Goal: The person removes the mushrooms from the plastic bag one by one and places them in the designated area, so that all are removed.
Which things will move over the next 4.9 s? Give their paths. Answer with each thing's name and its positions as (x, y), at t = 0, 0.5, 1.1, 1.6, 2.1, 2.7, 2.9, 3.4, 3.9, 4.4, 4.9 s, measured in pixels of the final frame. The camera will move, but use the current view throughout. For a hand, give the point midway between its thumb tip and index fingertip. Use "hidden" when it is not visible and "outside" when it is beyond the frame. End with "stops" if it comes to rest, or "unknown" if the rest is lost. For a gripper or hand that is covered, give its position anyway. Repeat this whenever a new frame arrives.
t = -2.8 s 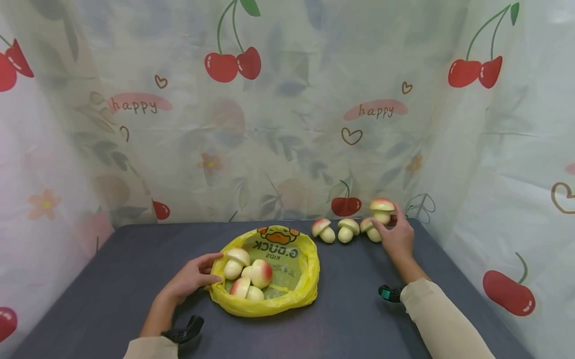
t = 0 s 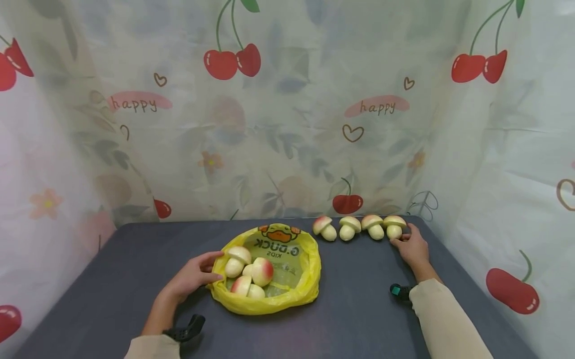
toy mushroom: (259, 271) (259, 271) (259, 271) (259, 271) (259, 271) (259, 271) (259, 271) (259, 271) (259, 271) (270, 270) (273, 261)
right hand: (398, 229) (402, 228) (383, 220) (347, 218) (313, 223) (278, 235) (266, 239) (248, 246) (245, 254) (261, 262) (273, 255)

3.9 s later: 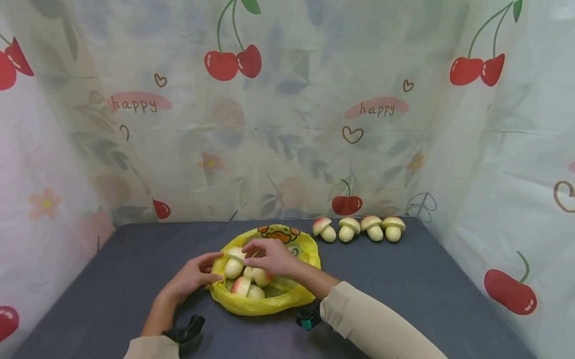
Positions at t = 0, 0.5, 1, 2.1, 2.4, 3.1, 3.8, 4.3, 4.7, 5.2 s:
toy mushroom: (259, 275) (269, 271) (272, 262) (274, 260) (279, 251) (310, 242) (336, 257) stops
right hand: (245, 255) (260, 263) (273, 256) (272, 254) (276, 247) (309, 238) (333, 252) (339, 253) (337, 251) (333, 252)

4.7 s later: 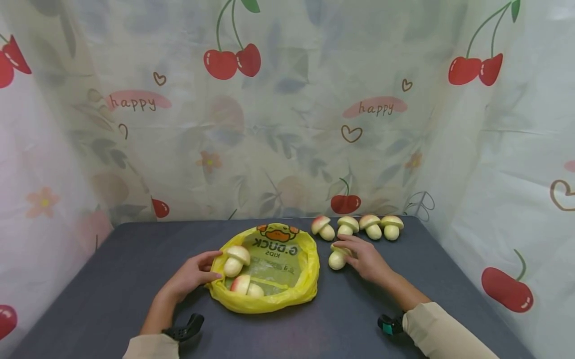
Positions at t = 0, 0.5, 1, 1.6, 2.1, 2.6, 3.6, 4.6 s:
right hand: (336, 249) (332, 250) (330, 246) (332, 244) (328, 233) (306, 226) (263, 256) (245, 281)

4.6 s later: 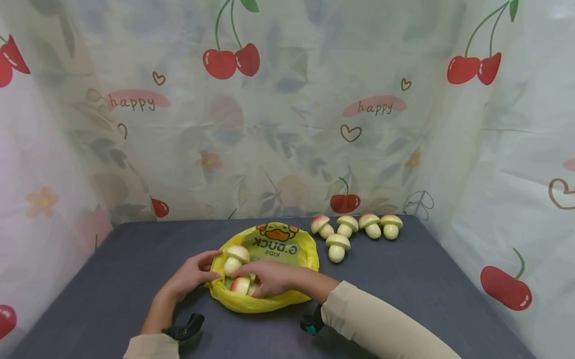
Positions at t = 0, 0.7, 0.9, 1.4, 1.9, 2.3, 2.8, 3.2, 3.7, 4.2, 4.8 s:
toy mushroom: (244, 286) (250, 284) (251, 284) (260, 271) (285, 252) (307, 249) (341, 244) (359, 238) (363, 241) stops
right hand: (245, 280) (252, 276) (252, 279) (259, 266) (284, 248) (306, 246) (340, 241) (355, 234) (359, 235) stops

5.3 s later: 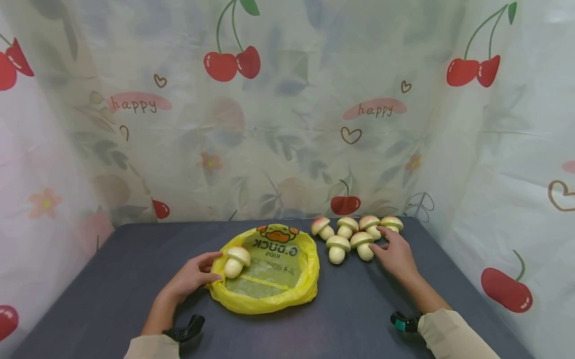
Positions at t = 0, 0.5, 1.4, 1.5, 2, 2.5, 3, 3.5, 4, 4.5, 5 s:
toy mushroom: (236, 262) (236, 262) (236, 262) (236, 262) (236, 262) (236, 262) (235, 264) (238, 267) (247, 265) (259, 255) (277, 250)
right hand: (370, 233) (359, 223) (307, 211) (301, 213) (267, 228) (240, 242) (231, 255) (236, 258) (244, 256) (256, 248) (274, 243)

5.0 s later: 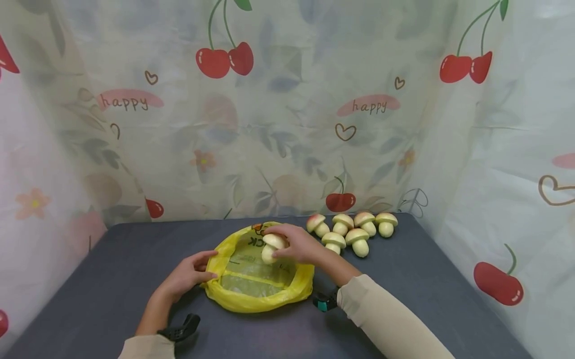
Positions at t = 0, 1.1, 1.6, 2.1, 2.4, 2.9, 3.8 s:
toy mushroom: (272, 248) (330, 243) (355, 245) (374, 248) (381, 249) (382, 246) (383, 244)
right hand: (269, 241) (326, 235) (350, 236) (369, 238) (376, 238) (379, 236) (390, 238)

